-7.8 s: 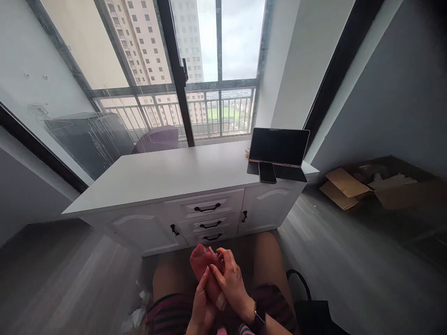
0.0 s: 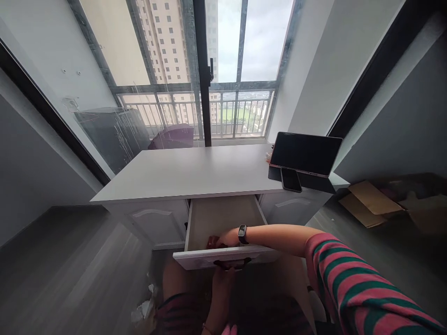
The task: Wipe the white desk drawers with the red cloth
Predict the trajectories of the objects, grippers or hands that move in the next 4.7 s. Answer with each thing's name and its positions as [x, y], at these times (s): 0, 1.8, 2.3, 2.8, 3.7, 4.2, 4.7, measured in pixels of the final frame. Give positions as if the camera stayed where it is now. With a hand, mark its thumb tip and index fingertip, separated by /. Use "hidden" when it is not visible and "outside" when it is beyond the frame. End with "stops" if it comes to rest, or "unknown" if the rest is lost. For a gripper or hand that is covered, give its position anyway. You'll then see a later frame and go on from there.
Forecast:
red cloth: hidden [215, 224] [188, 226] [236, 220] [256, 230] [229, 241] [215, 226]

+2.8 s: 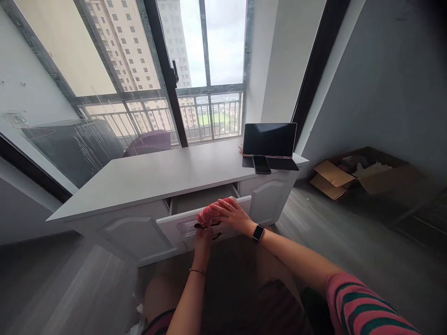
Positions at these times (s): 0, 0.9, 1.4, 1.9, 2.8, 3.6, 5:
red cloth: [215, 210] [237, 218] [213, 233] [193, 219] [254, 203] [238, 271] [237, 270]
white drawer with black handle: hidden [209, 221] [211, 220] [210, 220] [208, 220] [205, 204] [203, 204]
right hand: [222, 220]/[210, 218] [229, 225]/[234, 217] [198, 232]/[200, 228] [194, 216]/[190, 212] [256, 203]/[249, 199] [236, 262]/[234, 257] [235, 259]/[234, 252]

